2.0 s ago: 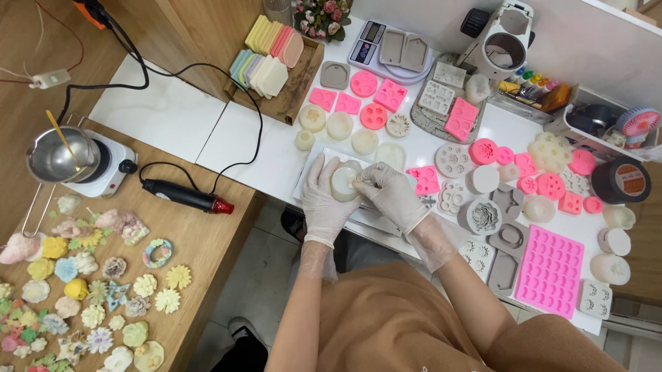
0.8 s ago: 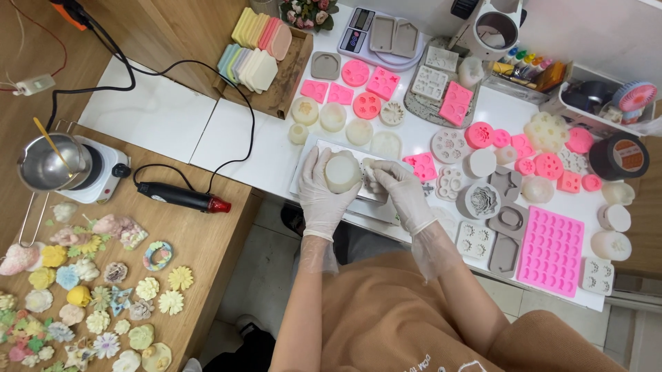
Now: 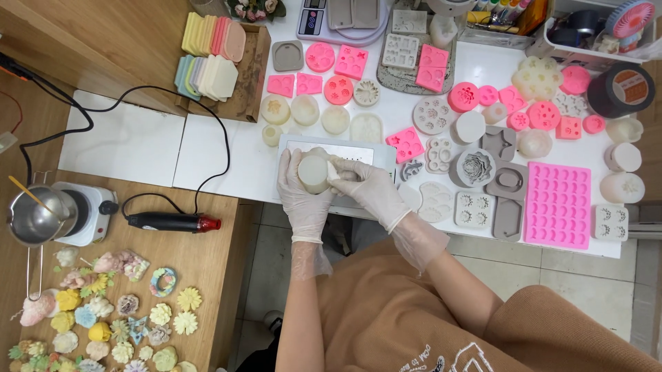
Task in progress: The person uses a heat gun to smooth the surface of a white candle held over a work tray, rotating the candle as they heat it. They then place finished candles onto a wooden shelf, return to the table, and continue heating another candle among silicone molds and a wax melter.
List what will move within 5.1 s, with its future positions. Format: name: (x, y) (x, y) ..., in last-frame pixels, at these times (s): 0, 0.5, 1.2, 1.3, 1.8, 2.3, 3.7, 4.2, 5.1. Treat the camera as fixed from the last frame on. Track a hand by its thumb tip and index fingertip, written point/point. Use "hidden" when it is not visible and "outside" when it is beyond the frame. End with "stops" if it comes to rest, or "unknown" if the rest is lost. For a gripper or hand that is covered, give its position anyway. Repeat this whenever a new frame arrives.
small crumpled white wipe: (333, 170) (330, 172) (327, 164) (328, 160) (324, 164) (336, 154) (327, 196) hidden hidden
left hand: (338, 184)/(296, 152) (333, 182)/(292, 153) (338, 180)/(294, 156) (338, 181)/(294, 155) (333, 178)/(292, 155) (337, 180)/(292, 154) (326, 196)/(294, 159) (325, 197)/(289, 163) (317, 188)/(302, 146)
right hand: (333, 181)/(332, 164) (326, 179)/(335, 172) (326, 171)/(331, 164) (328, 167)/(330, 159) (322, 169)/(328, 162) (332, 152)/(334, 155) (321, 202)/(327, 198) (319, 204)/(325, 197) unknown

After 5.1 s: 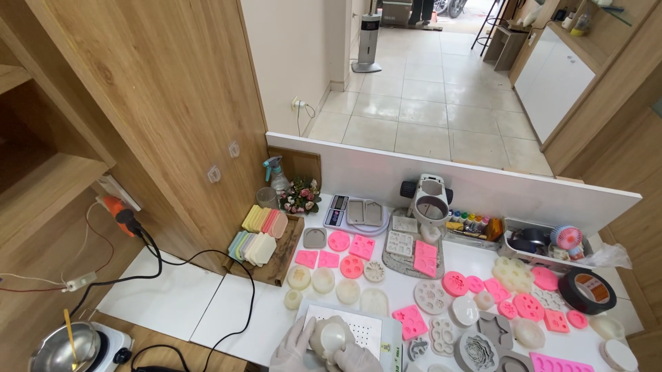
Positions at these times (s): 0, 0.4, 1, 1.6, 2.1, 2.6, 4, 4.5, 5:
translucent white flower-shaped candle mold: (331, 338) (333, 332) (340, 321) stops
left hand: (320, 365)/(312, 317) (320, 350)/(317, 314) (347, 345)/(318, 311) (346, 363)/(318, 314) stops

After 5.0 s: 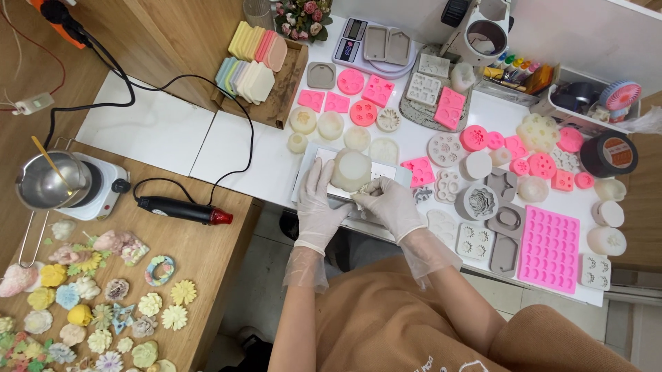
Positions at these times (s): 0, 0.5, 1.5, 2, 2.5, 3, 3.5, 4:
left hand: (353, 208)/(330, 162) (351, 207)/(329, 161) (350, 207)/(327, 162) (350, 208)/(328, 164) (346, 208)/(319, 157) (348, 194)/(340, 144) (358, 189)/(330, 151) (369, 205)/(358, 184)
right hand: (357, 193)/(366, 196) (367, 185)/(372, 189) (365, 184)/(372, 187) (370, 184)/(374, 187) (369, 191)/(374, 178) (369, 195)/(382, 196) (365, 185)/(371, 184) (372, 209)/(372, 200)

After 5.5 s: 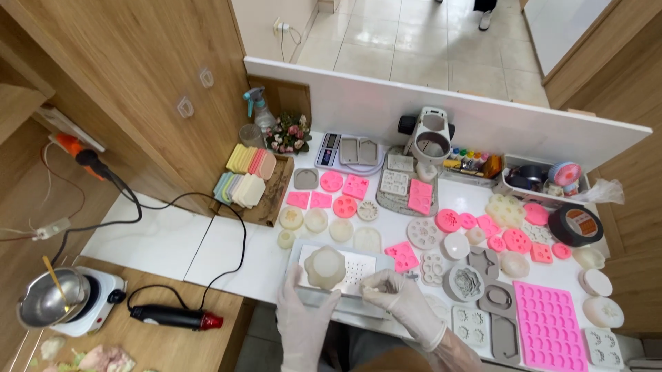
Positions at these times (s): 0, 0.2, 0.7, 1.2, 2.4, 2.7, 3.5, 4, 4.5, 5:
small crumpled white wipe: (368, 290) (361, 288) (344, 280) (348, 280) (346, 280) (346, 278) (354, 275) (361, 273) (349, 276) (351, 278)
left hand: (337, 296)/(296, 263) (337, 296)/(295, 248) (343, 300)/(318, 245) (343, 295)/(320, 239) (342, 298)/(319, 247) (345, 298)/(319, 246) (345, 302)/(319, 248) (342, 304)/(317, 248) stops
right hand: (366, 297)/(365, 290) (358, 293)/(357, 283) (337, 285)/(346, 282) (340, 284)/(351, 282) (341, 285)/(351, 284) (341, 285)/(351, 283) (347, 278)/(357, 282) (358, 272)/(364, 277) (348, 279)/(354, 277) (349, 281)/(355, 279)

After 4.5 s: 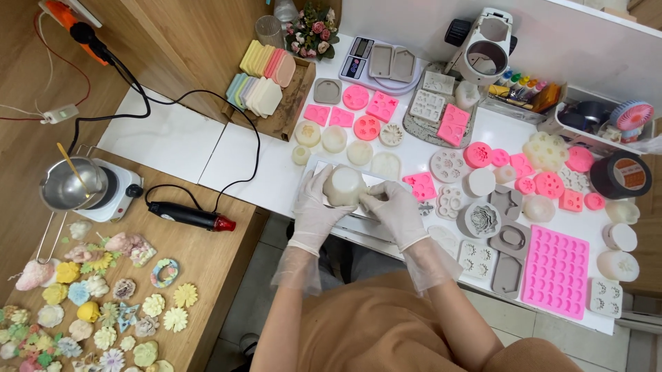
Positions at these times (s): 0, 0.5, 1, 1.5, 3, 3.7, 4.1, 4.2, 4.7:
small crumpled white wipe: (365, 193) (367, 196) (367, 195) (375, 181) (365, 172) (365, 171) (365, 170) (366, 171) hidden
left hand: (355, 209)/(329, 167) (361, 216)/(331, 163) (358, 214)/(330, 166) (351, 202)/(338, 203) (347, 194)/(341, 204) (349, 190)/(351, 195) (335, 197)/(340, 204) (329, 201)/(335, 208) (255, 272)/(243, 270)
right hand: (365, 196)/(371, 195) (365, 199)/(371, 197) (356, 199)/(366, 200) (370, 185)/(377, 185) (360, 175)/(365, 172) (360, 177)/(365, 169) (362, 175)/(367, 169) (362, 175)/(367, 169) (357, 176)/(361, 169)

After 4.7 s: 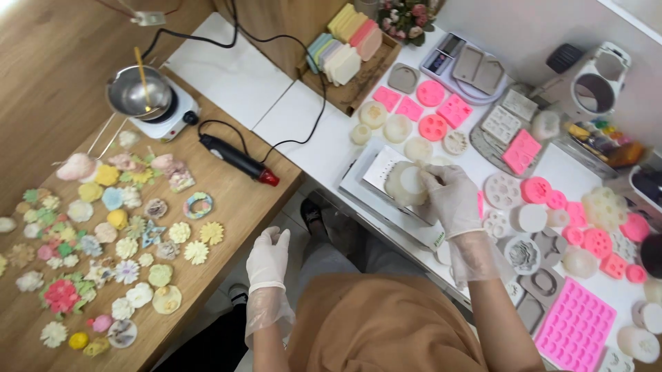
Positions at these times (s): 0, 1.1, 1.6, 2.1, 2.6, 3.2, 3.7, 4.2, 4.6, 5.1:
translucent white flower-shaped candle mold: (408, 184) (410, 179) (413, 179) (417, 175) (413, 171) (407, 175) (404, 177) (401, 178) stops
black heat gun with red nozzle: (238, 159) (236, 159) (316, 167) (332, 172) (329, 170) (321, 169) (318, 169) (322, 167) stops
left hand: (287, 232)/(274, 227) (224, 145)/(221, 145) (239, 159)/(276, 147) (275, 172)/(294, 162) (283, 161)/(289, 159) (280, 161)/(288, 157) (279, 162)/(286, 157) (278, 157)/(289, 154) (278, 157)/(287, 157) (277, 162)/(290, 158)
right hand: (424, 175)/(428, 170) (423, 169)/(429, 164) (422, 168)/(428, 163) (428, 164)/(434, 159) (424, 160)/(430, 156) (421, 165)/(425, 162) (418, 168)/(425, 164) (413, 168)/(419, 165) (417, 170)/(422, 163) (437, 183)/(432, 181)

